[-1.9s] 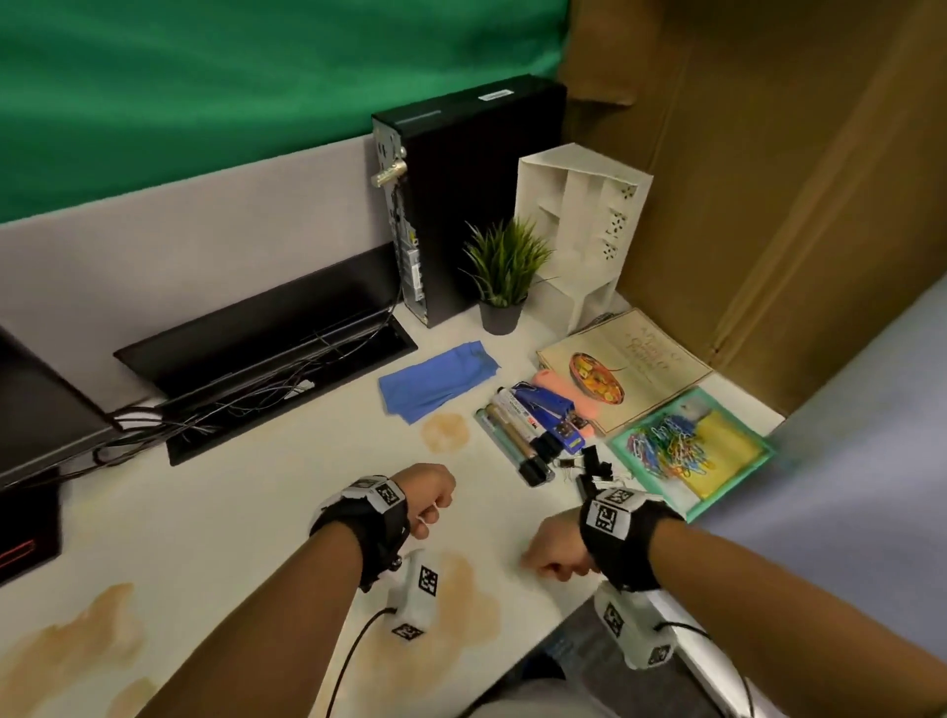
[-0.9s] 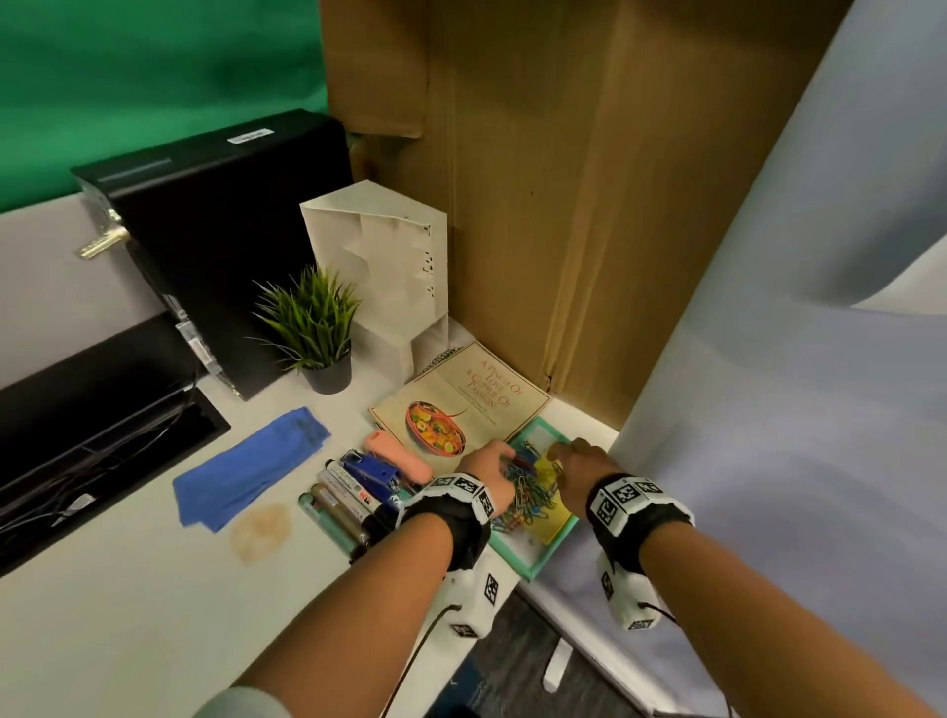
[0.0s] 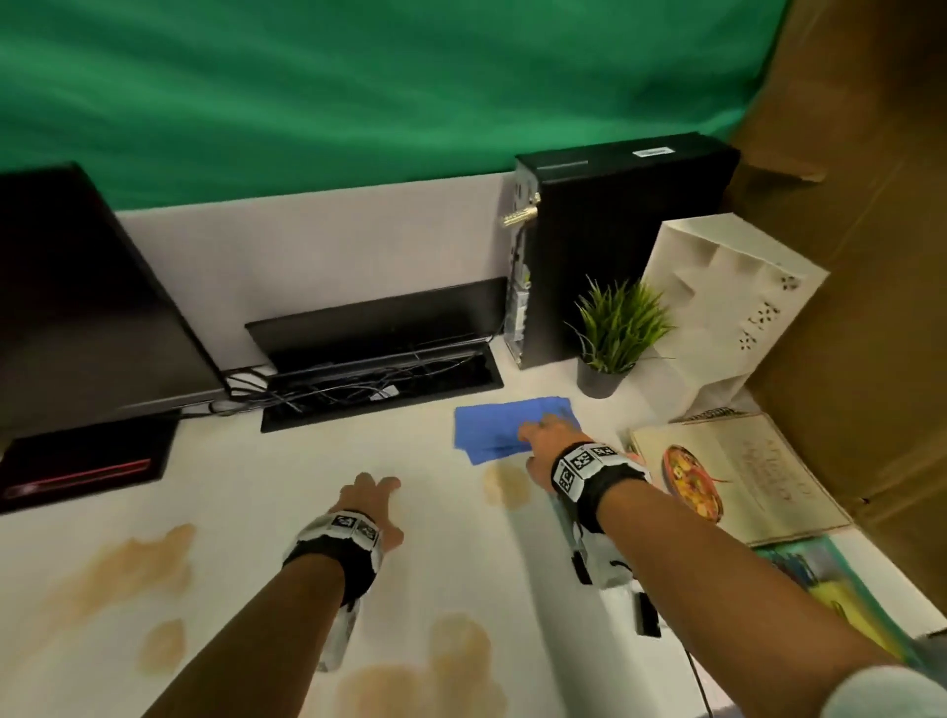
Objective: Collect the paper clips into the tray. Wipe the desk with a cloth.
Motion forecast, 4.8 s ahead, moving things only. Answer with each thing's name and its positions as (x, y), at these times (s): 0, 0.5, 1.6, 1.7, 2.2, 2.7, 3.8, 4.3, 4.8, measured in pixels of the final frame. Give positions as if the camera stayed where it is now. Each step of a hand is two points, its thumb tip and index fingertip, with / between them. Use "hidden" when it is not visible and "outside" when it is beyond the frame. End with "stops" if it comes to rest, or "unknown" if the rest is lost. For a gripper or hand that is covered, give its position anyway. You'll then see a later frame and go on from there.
blue cloth: (511, 425) (498, 431) (544, 589) (539, 597) (519, 546) (516, 509) (506, 554) (510, 614) (512, 674)
left hand: (399, 532)/(393, 480) (386, 556)/(373, 487) (388, 549)/(375, 485) (389, 548)/(375, 485) (388, 550)/(376, 485) (387, 551)/(376, 486) (364, 571)/(371, 506) (320, 607)/(364, 544) (322, 615)/(363, 545)
right hand: (535, 460)/(527, 431) (516, 449)/(488, 410) (525, 567)/(536, 528) (521, 598)/(534, 549) (500, 576)/(507, 527) (511, 532)/(500, 484) (501, 583)/(486, 538) (492, 658)/(487, 595) outside/(495, 659)

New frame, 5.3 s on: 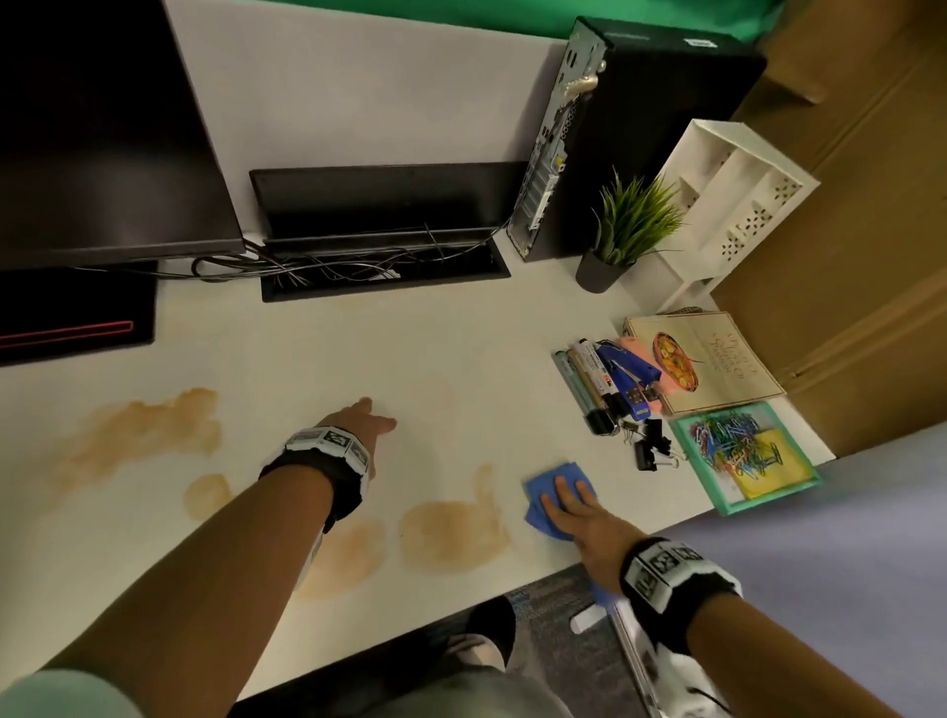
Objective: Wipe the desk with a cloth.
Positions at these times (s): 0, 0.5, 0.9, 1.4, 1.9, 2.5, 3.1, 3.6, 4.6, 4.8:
blue cloth: (559, 503) (518, 542) (514, 509) (484, 459) (478, 529) (445, 540) (451, 507) (393, 524) (335, 529) (372, 531)
left hand: (361, 471)/(388, 413) (363, 474)/(387, 412) (358, 485)/(388, 417) (373, 452)/(381, 411) (363, 464)/(389, 417) (340, 468)/(356, 430) (79, 634)/(39, 526) (75, 638)/(41, 524) stops
right hand: (584, 549)/(544, 488) (551, 595)/(506, 535) (556, 551)/(503, 500) (515, 504)/(467, 459) (528, 567)/(464, 524) (487, 581)/(424, 542) (488, 531)/(436, 501) (432, 553)/(379, 517) (383, 564)/(317, 538) (419, 552)/(352, 533)

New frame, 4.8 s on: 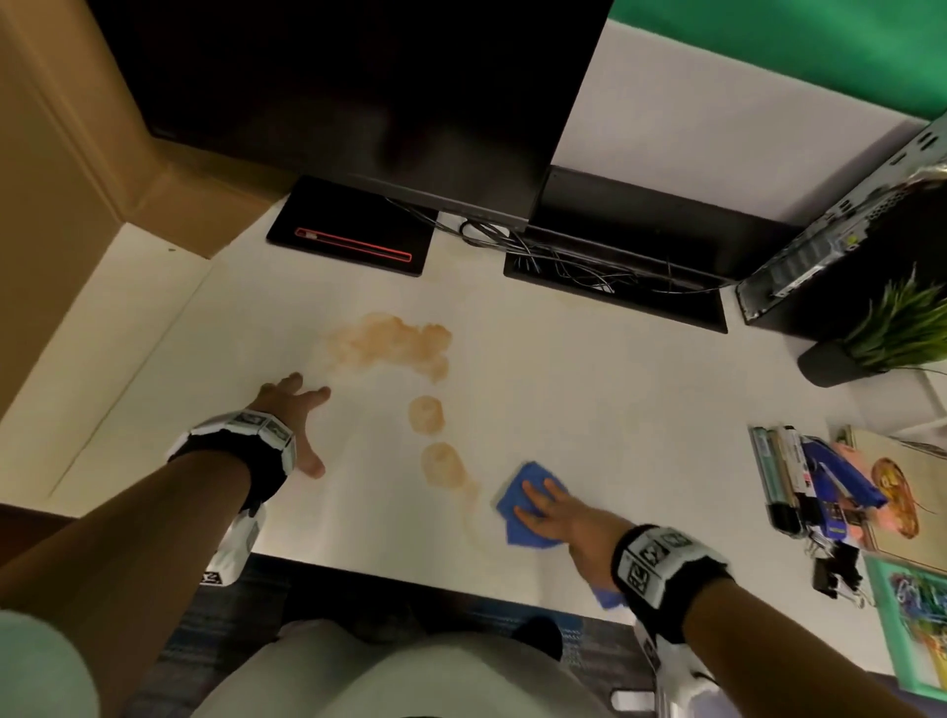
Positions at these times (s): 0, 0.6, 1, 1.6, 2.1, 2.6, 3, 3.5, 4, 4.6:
blue cloth: (533, 506) (494, 539) (486, 492) (429, 486) (433, 422) (417, 407) (448, 380) (436, 340) (435, 356) (399, 335)
right hand: (569, 546)/(516, 499) (537, 577)/(471, 537) (527, 540)/(468, 487) (470, 522)/(415, 488) (463, 457)/(417, 416) (448, 448)/(405, 403) (479, 403)/(433, 370) (466, 371)/(418, 337) (476, 377)/(421, 351) (438, 350)/(385, 332)

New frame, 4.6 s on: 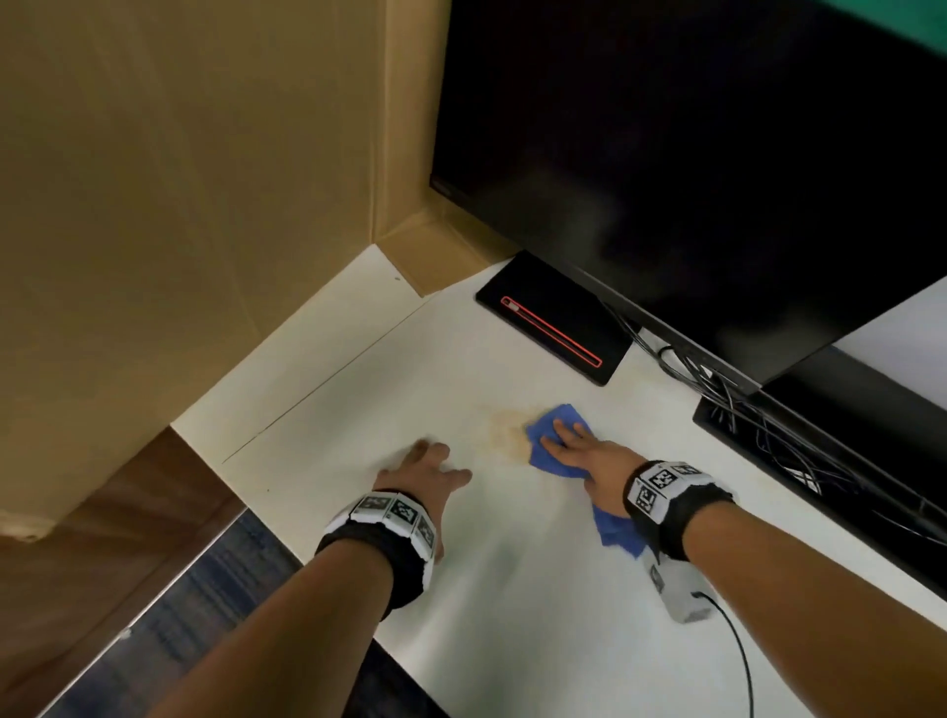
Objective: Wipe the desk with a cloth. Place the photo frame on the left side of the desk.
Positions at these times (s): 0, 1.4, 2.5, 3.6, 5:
blue cloth: (562, 444) (541, 438) (742, 665) outside outside
left hand: (430, 553)/(466, 468) (431, 528)/(470, 468) (438, 545)/(469, 460) outside outside
right hand: (595, 477)/(546, 431) (578, 476)/(521, 429) outside/(750, 633) outside outside

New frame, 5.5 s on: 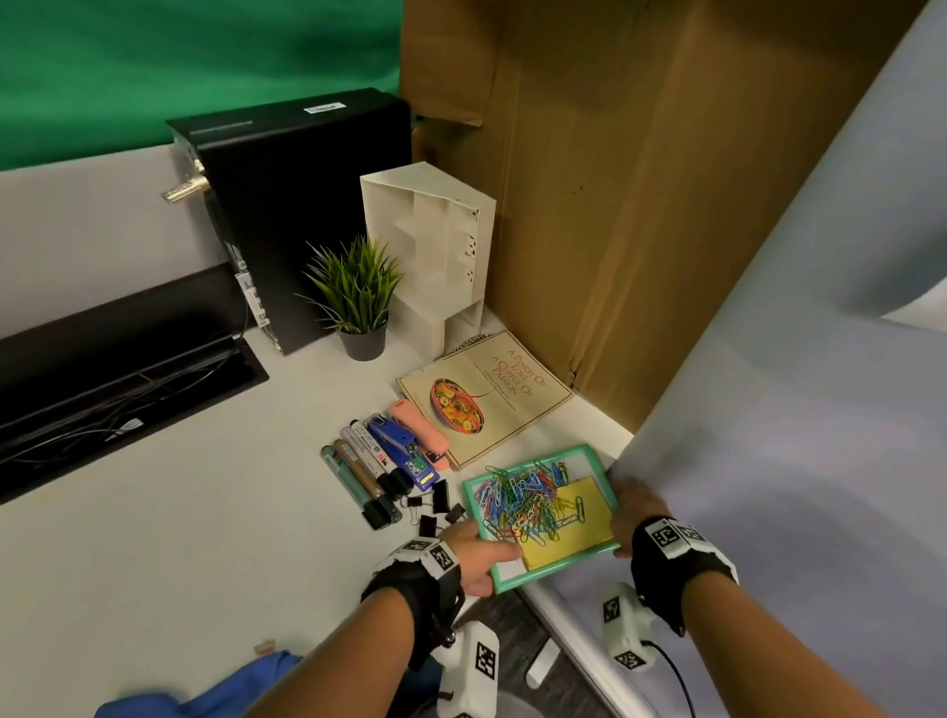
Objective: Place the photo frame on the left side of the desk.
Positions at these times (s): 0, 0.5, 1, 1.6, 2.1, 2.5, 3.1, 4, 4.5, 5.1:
teal photo frame: (543, 517) (456, 537) (384, 558) (243, 597) (238, 571) (212, 552) outside hidden hidden hidden
pile of colorful paper clips: (524, 500) (438, 522) (375, 530) (257, 557) (214, 522) stops
yellow sticky note pad: (564, 526) (484, 543) (432, 553) (310, 575) (306, 533) (273, 532) (254, 546) stops
left hand: (525, 553)/(505, 546) (414, 578)/(412, 544) (330, 597)/(328, 572) (168, 638)/(203, 607) (189, 605)/(190, 630) (221, 608)/(233, 622) (55, 557)/(48, 523) outside outside outside
right hand: (622, 521)/(607, 485) (554, 540)/(541, 502) (512, 550)/(498, 513) (359, 576)/(368, 553) (352, 483)/(362, 506) (254, 423)/(276, 430) (47, 444)/outside outside outside outside

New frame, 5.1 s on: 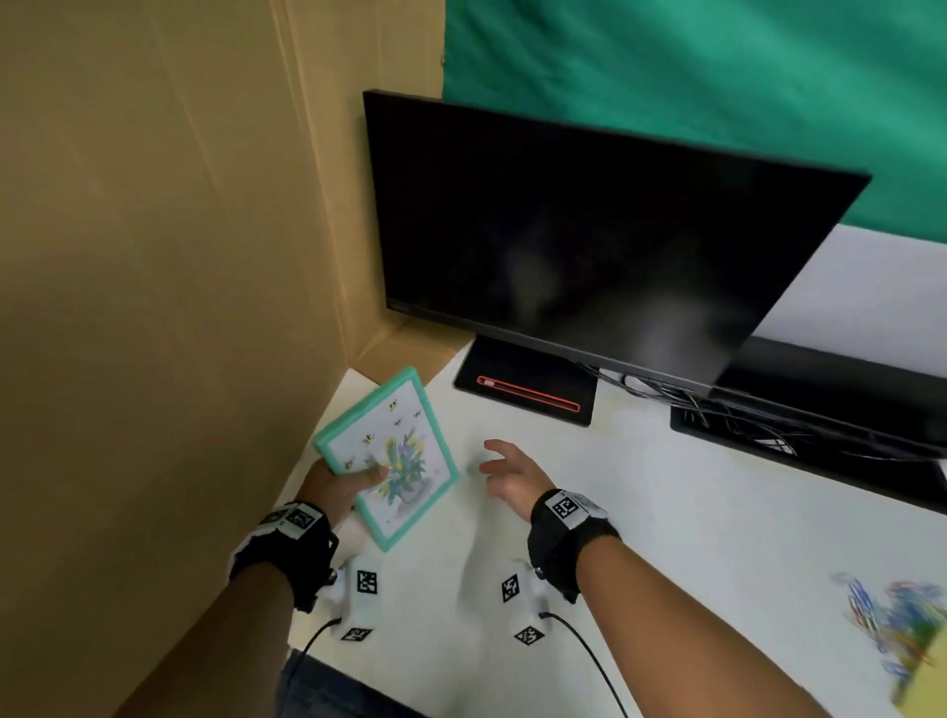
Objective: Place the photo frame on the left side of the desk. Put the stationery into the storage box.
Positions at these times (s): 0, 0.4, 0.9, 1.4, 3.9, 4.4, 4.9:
white storage box with compartments: outside outside outside outside (771, 482) (612, 445) (595, 446)
left hand: (385, 472)/(380, 450) (385, 487)/(373, 462) (454, 514)/(412, 526) (896, 588)/(853, 589) (631, 474)/(628, 439) (506, 431)/(493, 421) (512, 429)/(495, 410)
right hand: (491, 488)/(480, 446) (561, 526)/(545, 488) (627, 582)/(622, 576) outside (845, 591)/(823, 565) (700, 533)/(690, 528) (664, 528)/(678, 513)

